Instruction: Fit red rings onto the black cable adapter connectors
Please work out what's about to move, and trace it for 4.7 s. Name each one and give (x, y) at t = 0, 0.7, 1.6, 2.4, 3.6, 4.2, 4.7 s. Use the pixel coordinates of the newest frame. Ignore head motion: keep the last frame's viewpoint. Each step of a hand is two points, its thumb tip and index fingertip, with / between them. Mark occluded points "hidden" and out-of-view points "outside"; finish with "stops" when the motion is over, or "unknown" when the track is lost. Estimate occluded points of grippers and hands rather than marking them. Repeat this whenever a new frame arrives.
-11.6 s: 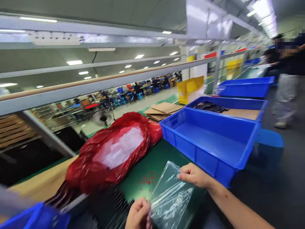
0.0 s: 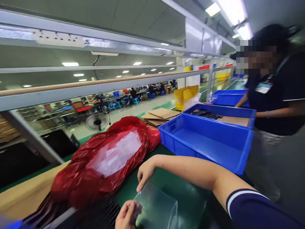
clear plastic zip bag: (156, 208) (152, 213) (152, 212) (160, 218) (156, 227) (154, 224) (150, 218)
left hand: (135, 201)/(136, 207) (127, 201)/(128, 209) (129, 200)/(130, 209) (140, 210)/(139, 214) (143, 210)/(148, 210) (142, 209)/(146, 212) (143, 213)/(143, 214)
right hand: (140, 194)/(146, 186) (144, 183)/(149, 185) (144, 185)/(148, 186) (143, 197)/(143, 198) (144, 206)/(148, 210) (142, 204)/(145, 209) (141, 192)/(143, 195)

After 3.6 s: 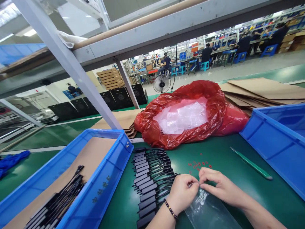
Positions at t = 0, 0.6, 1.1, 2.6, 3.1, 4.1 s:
clear plastic zip bag: (210, 212) (208, 208) (203, 197) (202, 173) (201, 172) (193, 145)
left hand: (197, 184)/(202, 189) (195, 182)/(199, 187) (194, 184)/(195, 185) (179, 162)/(177, 168) (178, 162)/(176, 169) (170, 121)/(169, 122)
right hand: (200, 184)/(203, 189) (199, 180)/(199, 185) (200, 169)/(198, 170) (219, 156)/(214, 154) (225, 156)/(214, 161) (203, 146)/(206, 146)

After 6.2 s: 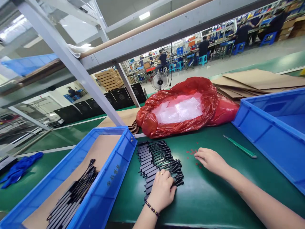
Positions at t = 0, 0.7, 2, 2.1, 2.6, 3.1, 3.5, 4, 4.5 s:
black cable adapter: hidden (164, 190) (166, 184) (166, 184) (167, 181) (165, 178) (167, 183) hidden hidden
small red ring: hidden hidden hidden hidden hidden hidden hidden (186, 166) (180, 172)
left hand: (174, 187)/(174, 186) (172, 187)/(180, 179) (180, 174)/(179, 172) (180, 174)/(179, 172) (182, 171)/(178, 174) (182, 172)/(181, 172) (181, 172)/(182, 175) (180, 176)/(179, 174) (183, 175)/(177, 175)
right hand: (196, 156)/(195, 160) (202, 165)/(201, 169) (179, 169)/(184, 173) (179, 169)/(184, 173) (179, 167)/(183, 172) (182, 168)/(185, 170) (198, 160)/(196, 164) (185, 167)/(188, 170) (177, 173)/(182, 176)

